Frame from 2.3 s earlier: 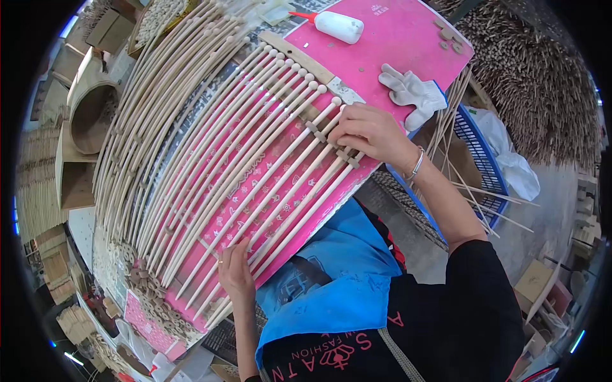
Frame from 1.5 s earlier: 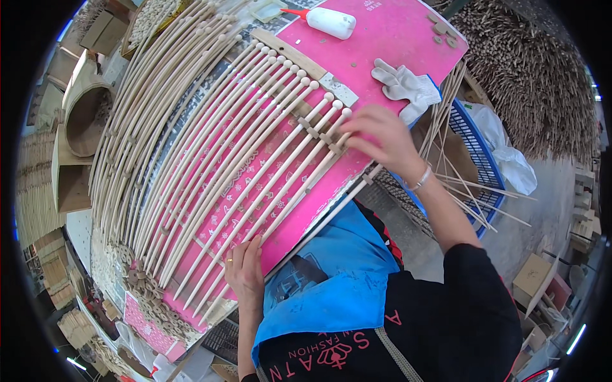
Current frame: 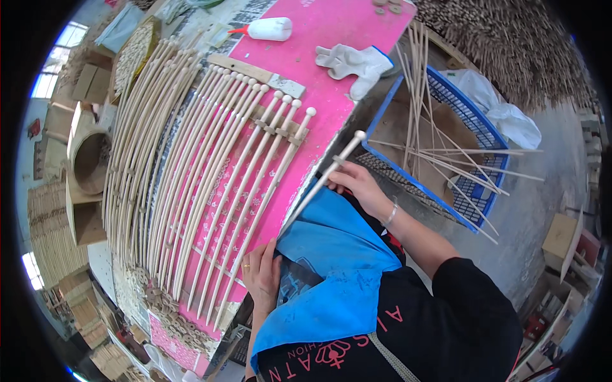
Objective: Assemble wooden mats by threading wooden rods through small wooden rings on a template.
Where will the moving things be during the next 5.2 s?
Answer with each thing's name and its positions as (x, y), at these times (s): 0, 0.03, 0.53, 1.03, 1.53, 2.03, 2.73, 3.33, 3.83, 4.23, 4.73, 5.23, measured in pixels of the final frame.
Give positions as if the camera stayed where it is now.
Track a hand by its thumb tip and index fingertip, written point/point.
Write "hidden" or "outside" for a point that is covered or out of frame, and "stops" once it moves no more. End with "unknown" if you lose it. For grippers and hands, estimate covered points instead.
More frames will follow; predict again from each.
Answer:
ball-tipped wooden rod with ring: (298, 210) (304, 208) (304, 226) (292, 201) (294, 203) (285, 207) (309, 230) stops
ball-tipped wooden rod: (208, 189) (208, 189) (208, 189) (208, 189) (208, 189) (208, 189) (203, 235) (199, 234) (198, 245) (200, 249) (189, 236) (198, 203)
small wooden ring: hidden hidden hidden hidden hidden hidden hidden (197, 324) (189, 312) (186, 310) (188, 281) (195, 232)
left hand: (276, 258)/(271, 240) (278, 258)/(273, 239) (281, 271)/(276, 255) (261, 249)/(256, 237) (261, 247)/(253, 236) (239, 271)/(229, 262) (210, 329)/(200, 329) (199, 322)/(192, 321) (190, 314)/(185, 312) (187, 311)/(182, 309) (192, 264)/(181, 258) (196, 247)/(188, 236)
right hand: (331, 174)/(325, 176) (334, 176)/(329, 177) (330, 178)/(324, 180) (318, 165)/(322, 164) (321, 163)/(327, 158) (285, 146)/(281, 138) (243, 143)/(237, 140) (241, 147)/(236, 147) (235, 150)/(228, 150) (234, 157)/(227, 156) (210, 195)/(201, 195) (203, 205)/(194, 201)

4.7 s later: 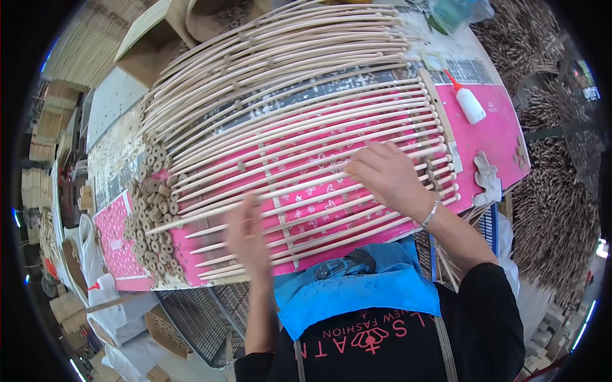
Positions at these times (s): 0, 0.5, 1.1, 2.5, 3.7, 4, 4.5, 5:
ball-tipped wooden rod: (296, 188) (321, 172) (317, 184) (326, 194) (323, 183) (330, 189) (296, 193) (296, 193)
small wooden ring: (221, 217) (310, 188) (361, 168) (431, 168) (428, 150) (431, 153) hidden hidden
left hand: (260, 211)/(250, 194) (291, 202)/(293, 186) (284, 220)/(285, 210) (288, 212)/(290, 202) (313, 191)/(318, 182) (315, 194)/(318, 183) (212, 224)/(209, 215) (175, 259)/(165, 254)
right hand: (357, 176)/(351, 169) (367, 187)/(365, 178) (349, 179)/(337, 171) (420, 168)/(412, 179) (420, 158)/(420, 150) (424, 158)/(424, 153) (378, 159)/(378, 153) (393, 146)/(393, 141)

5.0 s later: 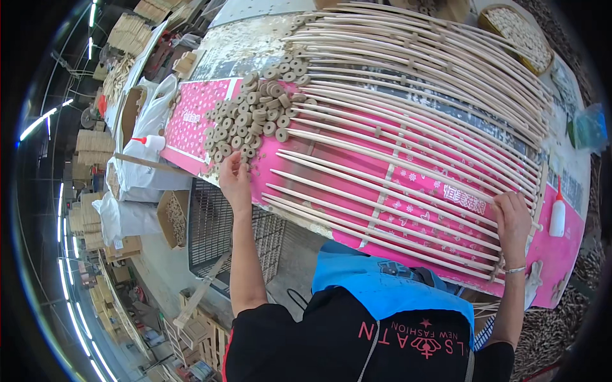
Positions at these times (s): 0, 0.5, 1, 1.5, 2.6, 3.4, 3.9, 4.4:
ball-tipped wooden rod: (394, 160) (397, 155) (391, 168) (389, 168) (410, 176) (397, 185) (390, 184) (397, 184)
small wooden ring: hidden (247, 150) (252, 140) (256, 135) (427, 179) (471, 208) (491, 215) (493, 221)
left hand: (246, 164)/(240, 154) (253, 155)/(245, 147) (246, 142)/(256, 137) (249, 138)/(261, 134) (414, 189)/(424, 172) (381, 202)/(382, 195) (359, 193)/(362, 187) (366, 184)/(372, 179)
right hand: (496, 205)/(499, 202) (501, 206)/(503, 202) (490, 210)/(493, 207) (492, 213)/(494, 208) (495, 212)/(498, 205) (483, 212)/(476, 197) (502, 216)/(494, 204) (500, 227)/(496, 209)

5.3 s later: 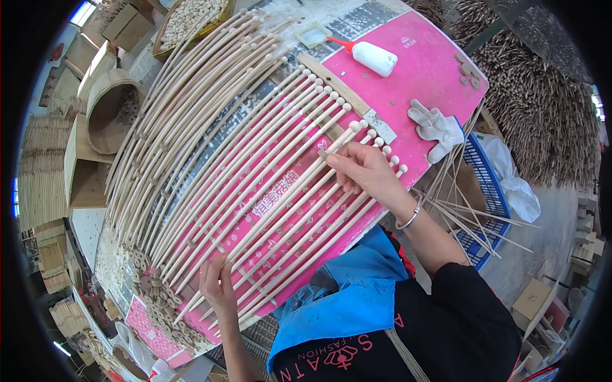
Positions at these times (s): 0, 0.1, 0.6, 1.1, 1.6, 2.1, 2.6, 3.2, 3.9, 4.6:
ball-tipped wooden rod: (273, 218) (269, 208) (277, 206) stops
small wooden ring: (325, 155) (325, 146) (335, 141) stops
small wooden ring: hidden hidden hidden hidden hidden (202, 333) (198, 330) (178, 308) (173, 308) (171, 300)
left hand: (227, 263)/(224, 255) (230, 253)/(227, 246) (244, 233)/(241, 226) (247, 235)/(241, 223) (214, 311)/(209, 308) (205, 331)/(202, 332) (203, 329)/(197, 331) (174, 314)/(172, 304) (175, 305)/(167, 305) (178, 296)/(165, 293)
right hand: (330, 157)/(333, 167) (345, 143)/(347, 153) (363, 123)/(359, 126) (315, 141)/(310, 135) (290, 167)/(283, 164) (286, 164)/(282, 162) (291, 159)/(285, 158) (289, 162)/(283, 160) (296, 157)/(290, 155) (286, 173)/(277, 170)

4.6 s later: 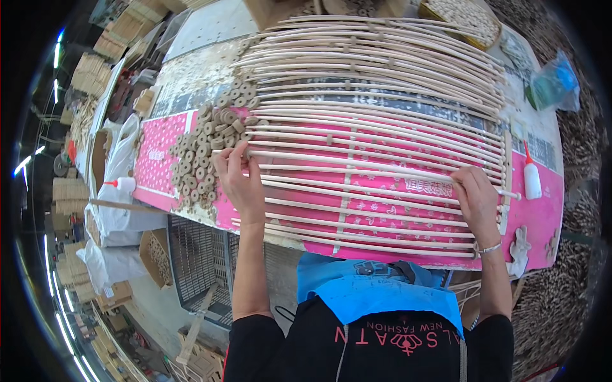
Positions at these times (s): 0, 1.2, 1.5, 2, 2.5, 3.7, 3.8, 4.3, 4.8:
ball-tipped wooden rod: (363, 164) (411, 187) (410, 186) (397, 190) (402, 193) (406, 182) (407, 183) (399, 177) (367, 173)
small wooden ring: (243, 155) (371, 203) (416, 191) (470, 187) (474, 196) (482, 191) stops
left hand: (252, 158)/(246, 143) (355, 202)/(371, 172) (329, 207)/(340, 181) (292, 201)/(292, 205) (286, 197)/(286, 193) (312, 181)/(313, 176) (319, 179)/(319, 174) (327, 169)/(329, 164) (327, 161)/(329, 151)
right hand: (456, 184)/(457, 178) (375, 211)/(373, 191) (414, 192)/(407, 180) (481, 190)/(471, 176) (484, 200)/(474, 185) (498, 209)/(491, 210) (502, 209)/(496, 207) (459, 203)/(462, 194) (433, 189)/(435, 183)

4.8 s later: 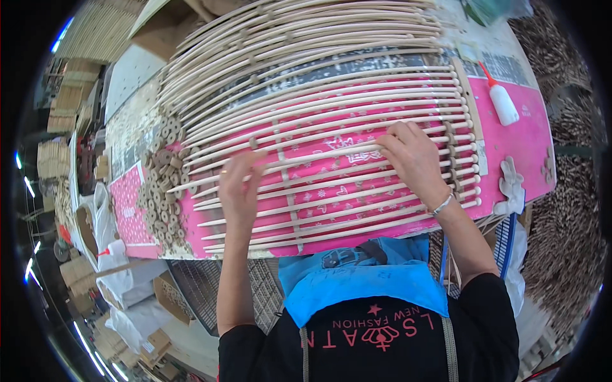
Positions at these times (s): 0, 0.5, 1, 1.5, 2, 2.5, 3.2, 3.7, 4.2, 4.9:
ball-tipped wooden rod: (325, 174) (332, 173) (345, 162) (355, 160) (387, 159) stops
ball-tipped wooden rod: (311, 158) (327, 168) (355, 156) (365, 147) (381, 142) stops
left hand: (258, 164)/(257, 153) (271, 174)/(269, 165) (268, 165)/(270, 156) (315, 166)/(324, 154) (304, 160)/(315, 151) (311, 161)/(322, 150) (334, 173)/(341, 160) stops
right hand: (388, 151)/(386, 144) (385, 159)/(384, 151) (377, 155)/(379, 150) (382, 156)/(381, 151) (450, 153)/(454, 133) (467, 146)/(471, 131) (458, 157)/(457, 151) (453, 158)/(453, 150) (460, 161)/(462, 153) (448, 161)/(451, 149)

